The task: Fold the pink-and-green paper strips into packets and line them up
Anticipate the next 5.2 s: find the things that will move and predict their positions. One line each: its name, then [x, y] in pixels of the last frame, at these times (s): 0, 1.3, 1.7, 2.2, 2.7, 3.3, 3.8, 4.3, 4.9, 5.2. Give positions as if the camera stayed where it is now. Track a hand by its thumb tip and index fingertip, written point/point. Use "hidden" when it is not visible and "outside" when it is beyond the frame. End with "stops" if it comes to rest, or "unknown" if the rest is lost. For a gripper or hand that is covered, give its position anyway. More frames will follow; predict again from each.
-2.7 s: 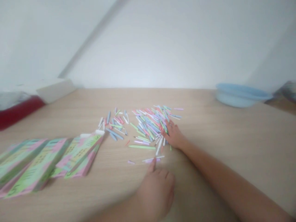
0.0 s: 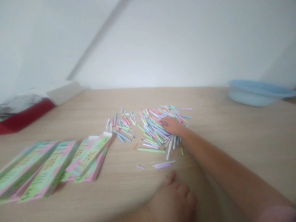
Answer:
pile of pastel pen parts: [161, 126] [161, 126] [162, 127] [162, 127] [162, 127] [162, 127] [161, 127] [155, 124] [159, 123] [159, 122]
right hand: [161, 123]/[160, 122] [160, 132]/[157, 130] [210, 127]/[212, 123] [188, 134]/[187, 129] [192, 136]/[193, 126] [200, 183]/[204, 156] [169, 144]/[172, 127] [163, 130]/[164, 120] [148, 146]/[148, 145] [147, 142]/[148, 142]

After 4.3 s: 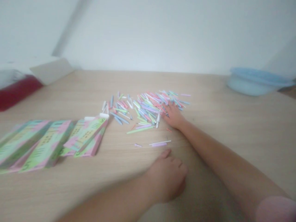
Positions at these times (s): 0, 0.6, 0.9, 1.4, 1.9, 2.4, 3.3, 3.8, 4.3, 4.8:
long purple pen barrel: hidden hidden hidden hidden [144, 116] [181, 156] [176, 164] [178, 169] [179, 166] [174, 154]
left hand: [186, 180]/[182, 175] [187, 182]/[182, 174] [186, 180]/[182, 174] [183, 180]/[186, 170] [183, 179]/[184, 173] [172, 150]/[175, 149] [175, 152]/[172, 156] [177, 156]/[175, 160] [176, 154]/[176, 156] [170, 142]/[170, 145]
right hand: [161, 114]/[162, 105] [146, 128]/[145, 128] [145, 124]/[145, 125] [141, 124]/[142, 124] [144, 117]/[143, 117] [180, 155]/[179, 156] [246, 129]/[244, 125] [217, 164]/[216, 143] [174, 135]/[179, 123] [149, 115]/[156, 105]

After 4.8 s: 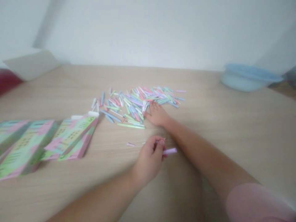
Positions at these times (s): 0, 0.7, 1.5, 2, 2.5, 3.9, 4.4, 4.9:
long purple pen barrel: [168, 152] [162, 143] [165, 151] [166, 151] [163, 147] [174, 151] [178, 169] [181, 172]
thin white pen refill: hidden hidden hidden hidden [175, 142] [155, 141] [155, 141] [157, 144]
left hand: [164, 140]/[165, 143] [159, 134]/[159, 139] [166, 139]/[166, 146] [166, 140]/[167, 151] [163, 135]/[162, 137] [175, 160]/[176, 152] [174, 176]/[181, 170] [175, 176]/[182, 176]
right hand: [143, 112]/[151, 102] [176, 112]/[163, 111] [167, 147]/[164, 143] [169, 150]/[164, 147] [180, 143]/[182, 142] [176, 153]/[174, 149] [165, 145]/[163, 144] [165, 147]/[163, 146]

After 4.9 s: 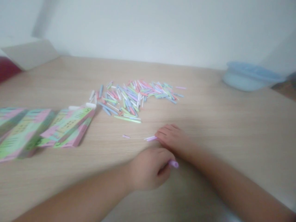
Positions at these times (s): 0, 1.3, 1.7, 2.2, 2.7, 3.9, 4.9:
long purple pen barrel: [173, 163] [157, 145] [157, 145] [158, 145] [166, 155] [151, 140] [143, 130]
short purple pen grip: [153, 138] [165, 143] [164, 142] [166, 142] hidden [149, 111] [149, 111]
thin white pen refill: [152, 138] [169, 141] [172, 138] [175, 134] [162, 131] [169, 132] [160, 132]
left hand: [167, 167]/[173, 167] [156, 145]/[156, 146] [155, 145]/[156, 145] [156, 145]/[156, 145] [162, 157]/[161, 157] [159, 140]/[162, 138] [152, 129]/[151, 131]
right hand: [160, 140]/[158, 140] [174, 141]/[172, 143] [172, 141]/[171, 144] [181, 138]/[179, 139] [158, 134]/[160, 135] [159, 139]/[163, 143] [162, 135]/[168, 143]

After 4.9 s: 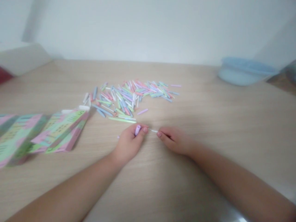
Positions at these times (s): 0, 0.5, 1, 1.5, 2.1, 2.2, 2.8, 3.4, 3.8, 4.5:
long purple pen barrel: [137, 130] [138, 131] [145, 137] [145, 133] [147, 137] [145, 135] [143, 133] [144, 134] [147, 138] [144, 135]
short purple pen grip: [143, 112] [143, 112] [143, 112] [153, 132] [154, 136] [154, 134] [155, 133] [155, 133] [159, 137] [170, 133]
left hand: [147, 128]/[147, 130] [148, 129]/[148, 131] [153, 137]/[155, 138] [150, 135]/[150, 129] [148, 136]/[147, 139] [148, 135]/[147, 138] [149, 133]/[149, 134] [149, 134]/[150, 134] [151, 138]/[154, 136] [154, 138]/[148, 138]
right hand: [157, 134]/[164, 142] [157, 134]/[165, 142] [155, 139]/[157, 142] [160, 132]/[158, 134] [158, 138]/[155, 140] [160, 136]/[157, 138] [162, 134]/[161, 137] [159, 135]/[157, 135] [156, 143]/[159, 136] [159, 129]/[163, 136]

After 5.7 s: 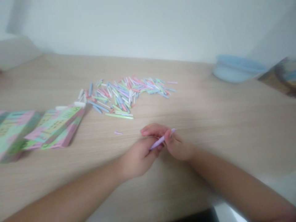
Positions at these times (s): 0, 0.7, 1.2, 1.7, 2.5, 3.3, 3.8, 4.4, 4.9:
long purple pen barrel: [157, 144] [146, 135] [147, 133] [148, 134] [150, 137] [150, 135] [146, 127] [146, 125] [153, 106]
short purple pen grip: [171, 131] [157, 133] [162, 131] [162, 131] [159, 136] [161, 133] [159, 128] [157, 130] [161, 116]
left hand: [159, 146]/[163, 150] [152, 135]/[155, 135] [151, 134]/[151, 136] [152, 136]/[154, 133] [153, 139]/[149, 140] [152, 137]/[149, 139] [143, 123]/[148, 124] [139, 123]/[145, 120] [141, 133]/[150, 121]
right hand: [168, 131]/[144, 136] [159, 136]/[156, 134] [158, 134]/[157, 133] [158, 134]/[158, 133] [160, 135]/[162, 140] [158, 135]/[158, 138] [160, 130]/[161, 133] [158, 134]/[161, 138] [159, 120]/[161, 125]

